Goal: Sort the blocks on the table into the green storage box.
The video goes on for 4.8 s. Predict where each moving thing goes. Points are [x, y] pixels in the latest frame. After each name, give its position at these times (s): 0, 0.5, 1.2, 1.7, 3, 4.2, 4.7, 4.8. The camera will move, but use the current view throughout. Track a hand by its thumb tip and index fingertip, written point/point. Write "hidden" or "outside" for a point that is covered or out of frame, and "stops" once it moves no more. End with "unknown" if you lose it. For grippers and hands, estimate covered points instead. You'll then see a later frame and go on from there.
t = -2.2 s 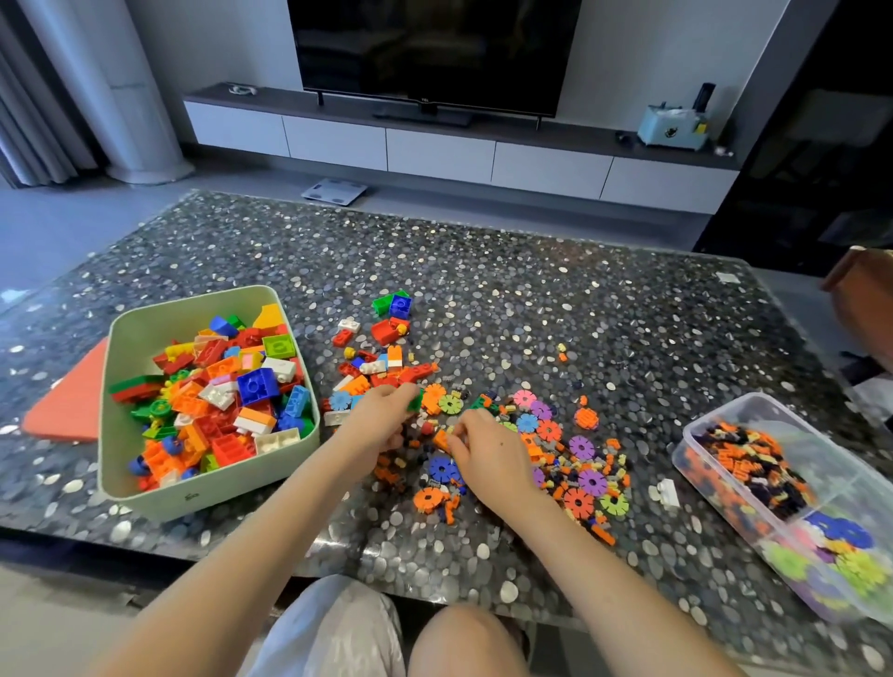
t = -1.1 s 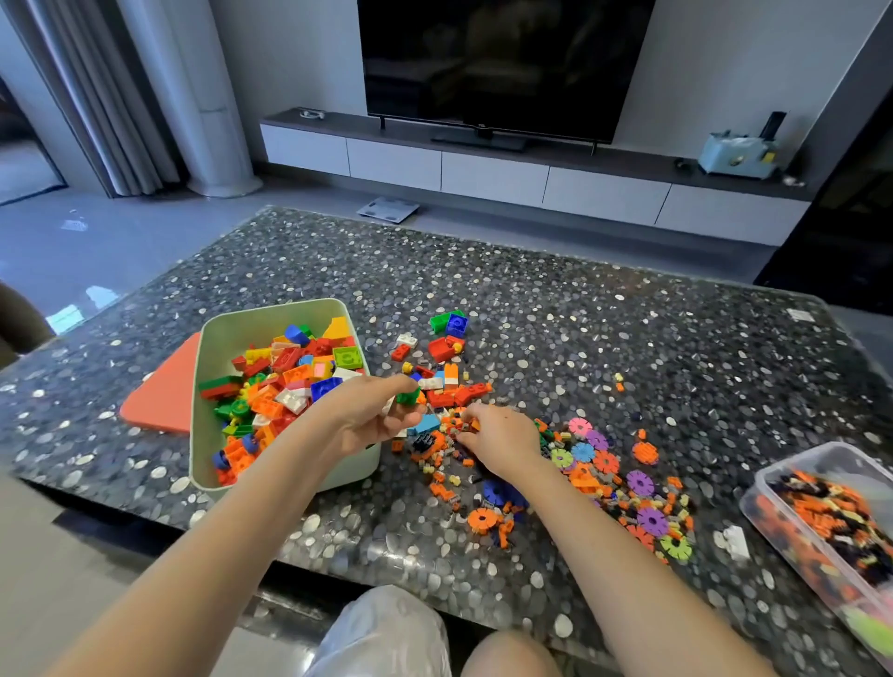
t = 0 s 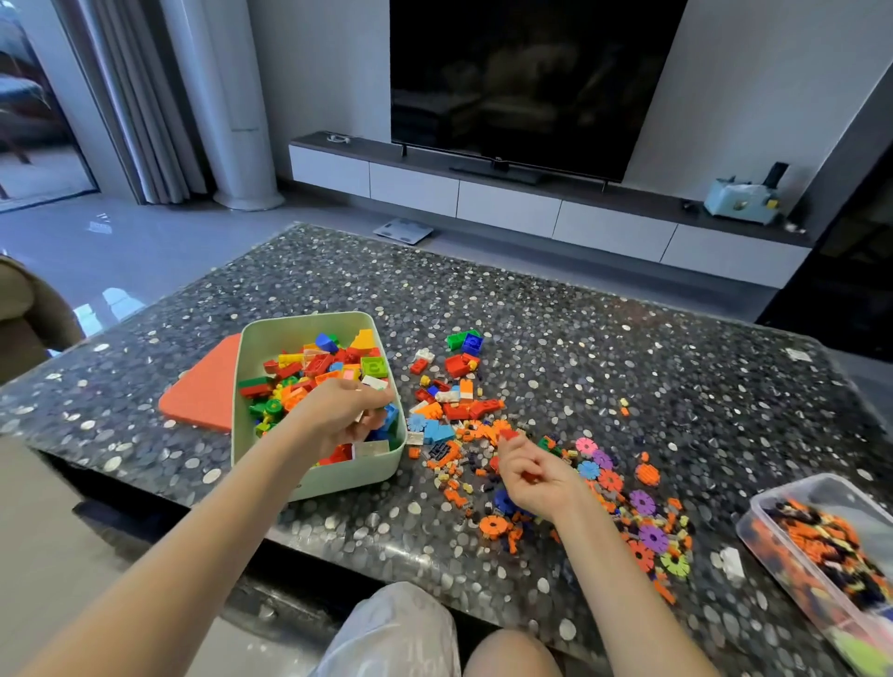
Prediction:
small bright green block: [399, 402] [345, 386] [325, 386] [311, 386] stops
dark green square block: [548, 442] [548, 442] [548, 442] [548, 442] [567, 447] [544, 437] [365, 399] [341, 396]
small red block: [507, 436] [453, 404] hidden hidden hidden hidden hidden hidden
orange block: hidden hidden hidden hidden hidden [623, 479] [447, 396] hidden
left hand: [398, 394]/[389, 406] [356, 396]/[347, 384] [340, 380]/[369, 339] [499, 473]/[499, 454] [553, 461]/[542, 450] [549, 426]/[538, 451] [379, 408]/[358, 391] [348, 410]/[329, 393]
right hand: [519, 432]/[500, 434] [450, 399]/[450, 409] [472, 384]/[456, 382] [533, 514]/[532, 484] [663, 506]/[670, 478] [604, 477]/[613, 454] [436, 403]/[438, 400] [399, 394]/[397, 394]

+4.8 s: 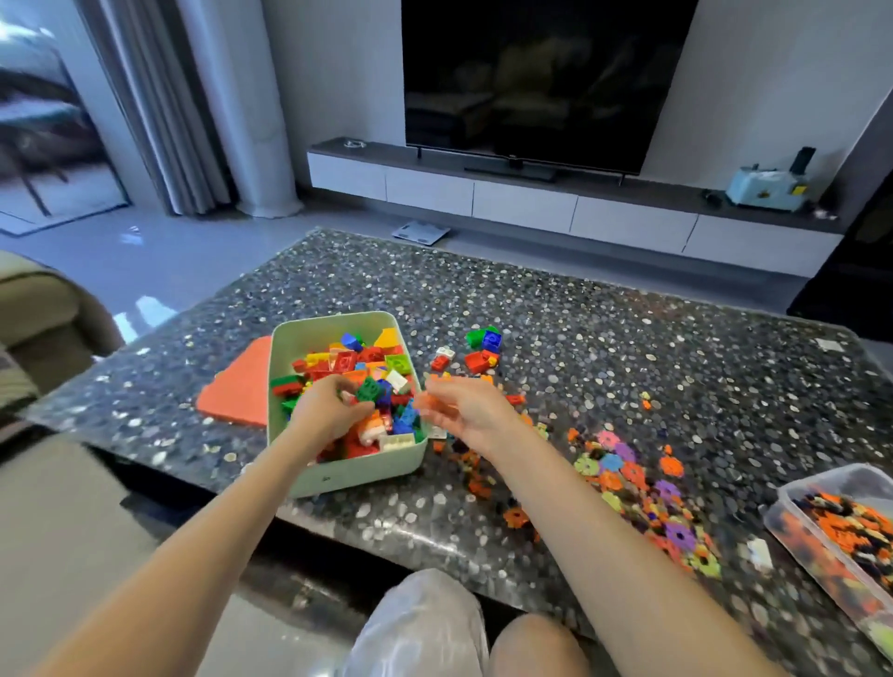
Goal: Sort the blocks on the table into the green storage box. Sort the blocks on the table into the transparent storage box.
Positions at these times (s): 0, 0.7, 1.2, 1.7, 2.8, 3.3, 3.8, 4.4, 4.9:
purple flower disc: [681, 536] [681, 536] [681, 536] [681, 536] [681, 536] [681, 536] [655, 504] [619, 502] [628, 485]
lime green flower disc: [705, 558] [705, 558] [705, 558] [705, 558] [705, 558] [705, 558] [705, 558] [708, 559] [705, 540]
left hand: [375, 405]/[357, 389] [482, 411]/[499, 399] [602, 489]/[593, 473] [583, 464]/[586, 463] [573, 489]/[586, 478] [595, 499]/[598, 509] [629, 518]/[606, 505] [596, 491]/[608, 487] [601, 486]/[612, 480]
right hand: [423, 389]/[422, 389] [620, 507]/[633, 487] [660, 523]/[669, 514] [635, 502]/[632, 474] [649, 530]/[666, 535] [701, 478]/[690, 489] [651, 494]/[690, 498] [704, 557]/[714, 553] [680, 544]/[731, 570]

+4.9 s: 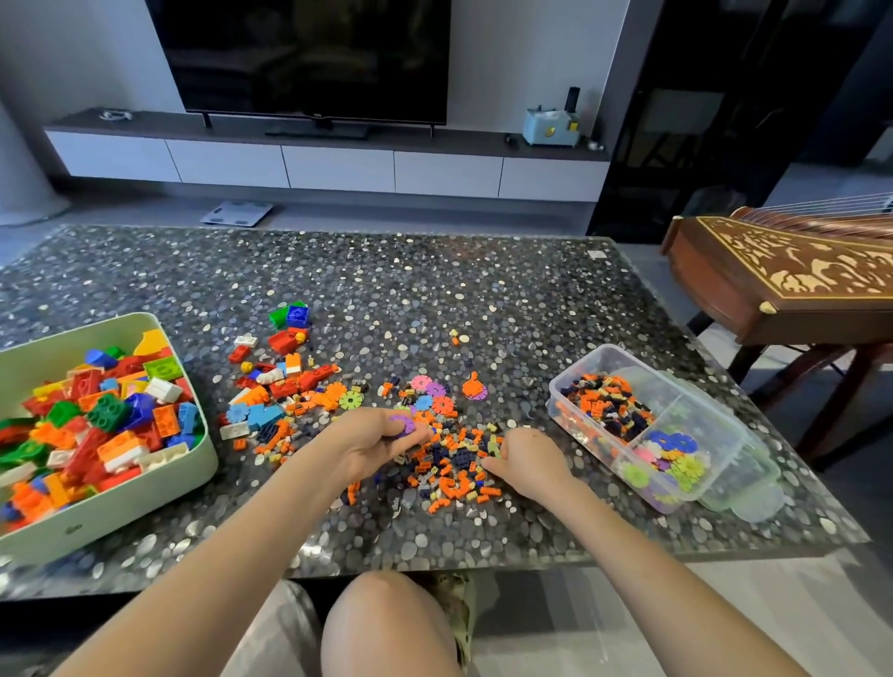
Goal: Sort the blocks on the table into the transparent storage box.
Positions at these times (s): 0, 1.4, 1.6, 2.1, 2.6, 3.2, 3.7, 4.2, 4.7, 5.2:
purple flower disc: [403, 424] [441, 412] [523, 415] [663, 473] stops
lime green flower disc: [494, 447] [507, 418] [609, 417] hidden hidden hidden hidden hidden hidden hidden
pink flower disc: [421, 382] [421, 382] [421, 382] [421, 382] [421, 382] [421, 382] [421, 382] [428, 387] [436, 391] [444, 396]
orange flower disc: [473, 388] [473, 388] [473, 388] [473, 388] [473, 388] [474, 417] hidden hidden hidden hidden
left hand: [400, 431]/[414, 422] [441, 419]/[459, 405] [522, 422]/[548, 413] [666, 400]/[668, 409] [396, 406]/[405, 412] [425, 405]/[421, 394] [408, 380]/[402, 374] [445, 385]/[430, 380] [347, 391]/[357, 385] [412, 403]/[384, 407]
right hand: [483, 457]/[517, 464] [518, 415]/[512, 435] [623, 416]/[627, 438] [691, 429]/[695, 435] [489, 392]/[493, 400] [474, 420]/[466, 397] [453, 382]/[456, 395] [459, 386]/[468, 400] [414, 371]/[421, 368] [442, 384]/[443, 383]

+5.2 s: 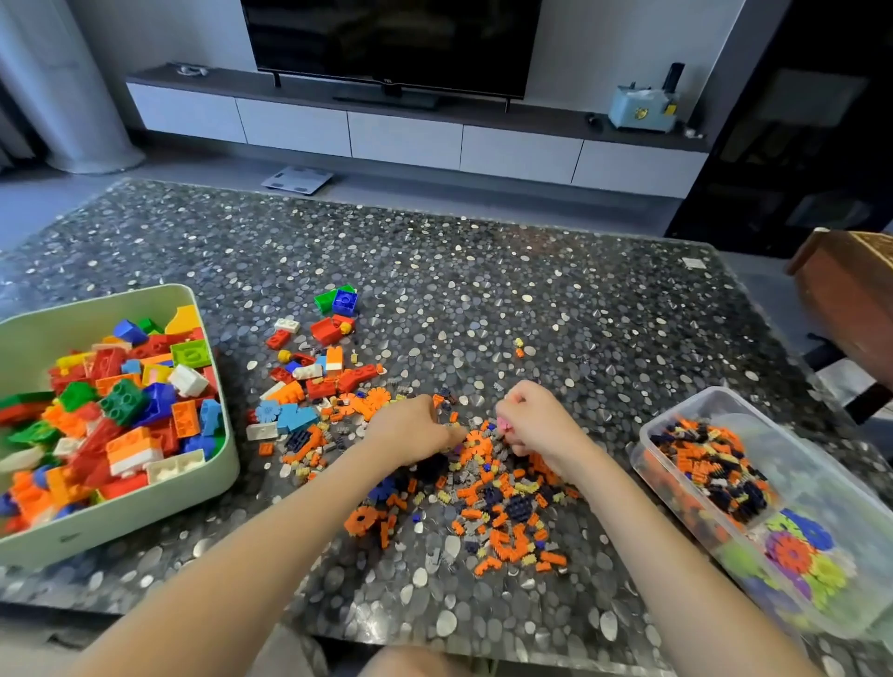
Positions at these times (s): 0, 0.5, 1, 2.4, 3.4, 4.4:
pink flower disc: [504, 424] hidden hidden hidden [532, 453] [799, 516]
left hand: [463, 426]/[430, 426] [449, 420]/[426, 422] [423, 412]/[416, 417] [711, 493]/[737, 510] [377, 478]/[372, 453] [477, 464]/[483, 466]
right hand: [502, 408]/[505, 409] [473, 446]/[472, 422] [486, 438]/[492, 444] [820, 475]/[805, 498] [524, 450]/[524, 463] [800, 512]/[797, 520]

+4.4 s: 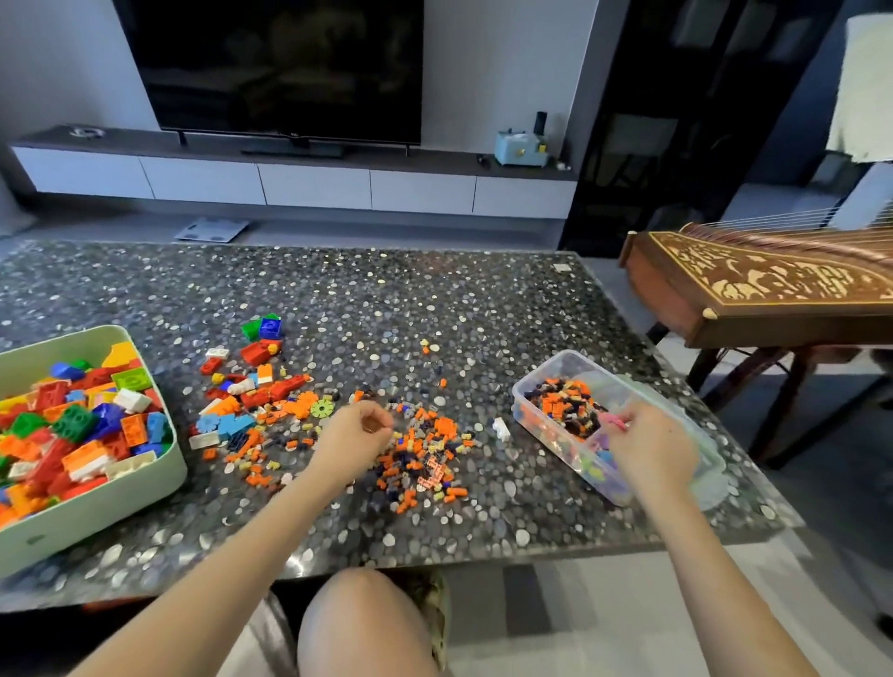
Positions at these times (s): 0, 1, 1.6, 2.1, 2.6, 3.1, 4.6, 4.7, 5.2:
transparent storage box: [592, 424] [592, 424] [592, 424] [592, 424] [592, 424] [592, 424] [576, 435] stops
white block: [501, 429] [237, 402] [184, 428] [137, 451] stops
pink flower disc: [611, 420] [587, 458] stops
handful of tiny orange and black bricks: hidden hidden hidden [389, 439] [394, 424] [497, 374] hidden hidden hidden
handful of tiny orange and black bricks: hidden hidden hidden hidden [372, 449] [401, 444] [428, 388] [471, 387] [538, 396]
left hand: [389, 426]/[392, 426] [140, 424]/[150, 403] [172, 432]/[188, 417] [365, 472]/[351, 418] [388, 457]/[372, 435] [411, 435]/[395, 407] [426, 366]/[433, 375] [471, 357]/[475, 369] [548, 367]/[549, 371]
right hand: [609, 416]/[611, 424] [241, 404]/[243, 394] [364, 432]/[395, 413] [366, 463]/[385, 407] [382, 433]/[398, 439] [509, 339]/[494, 359] [563, 367]/[546, 388] [571, 365]/[552, 381] [584, 362]/[567, 379]

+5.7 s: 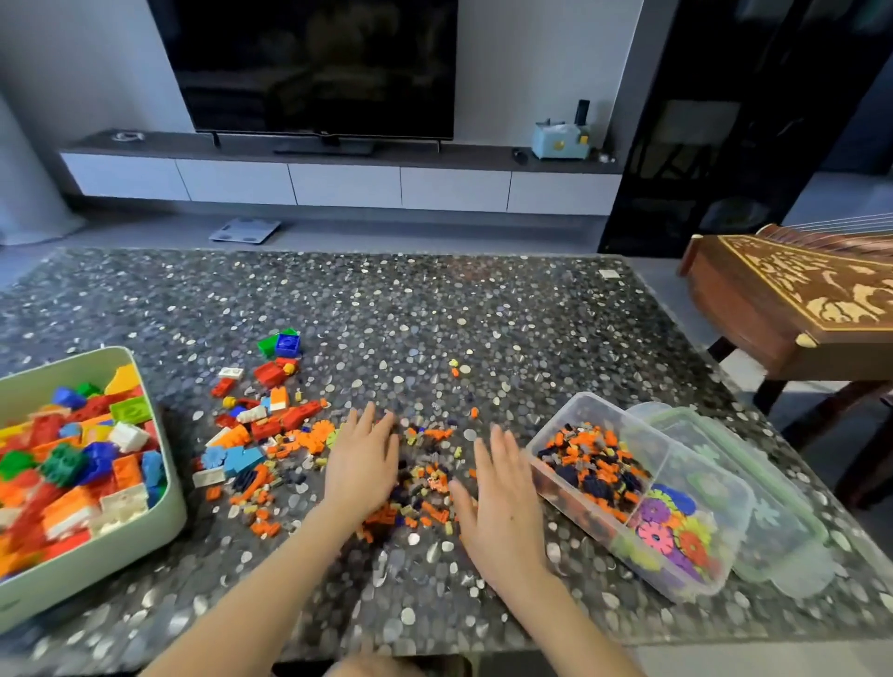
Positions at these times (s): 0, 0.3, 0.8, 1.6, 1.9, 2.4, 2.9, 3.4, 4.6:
scoop of tiny orange and dark bricks: [426, 489] [416, 486] [422, 492] [413, 478] [412, 459] [412, 462] [578, 416] [607, 447] [591, 464]
left hand: [397, 427]/[389, 405] [403, 455]/[408, 428] [358, 419]/[363, 397] [400, 498]/[396, 463] [395, 462]/[383, 466] [397, 473]/[377, 478] [367, 417]/[372, 441] [577, 389]/[598, 418] [384, 490]/[361, 461]
right hand: [455, 471]/[474, 438] [431, 444]/[462, 419] [425, 373]/[424, 367] [399, 495]/[414, 463] [404, 477]/[420, 470] [422, 453]/[440, 457] [592, 388]/[577, 404] [625, 394]/[603, 403] [375, 469]/[384, 449]

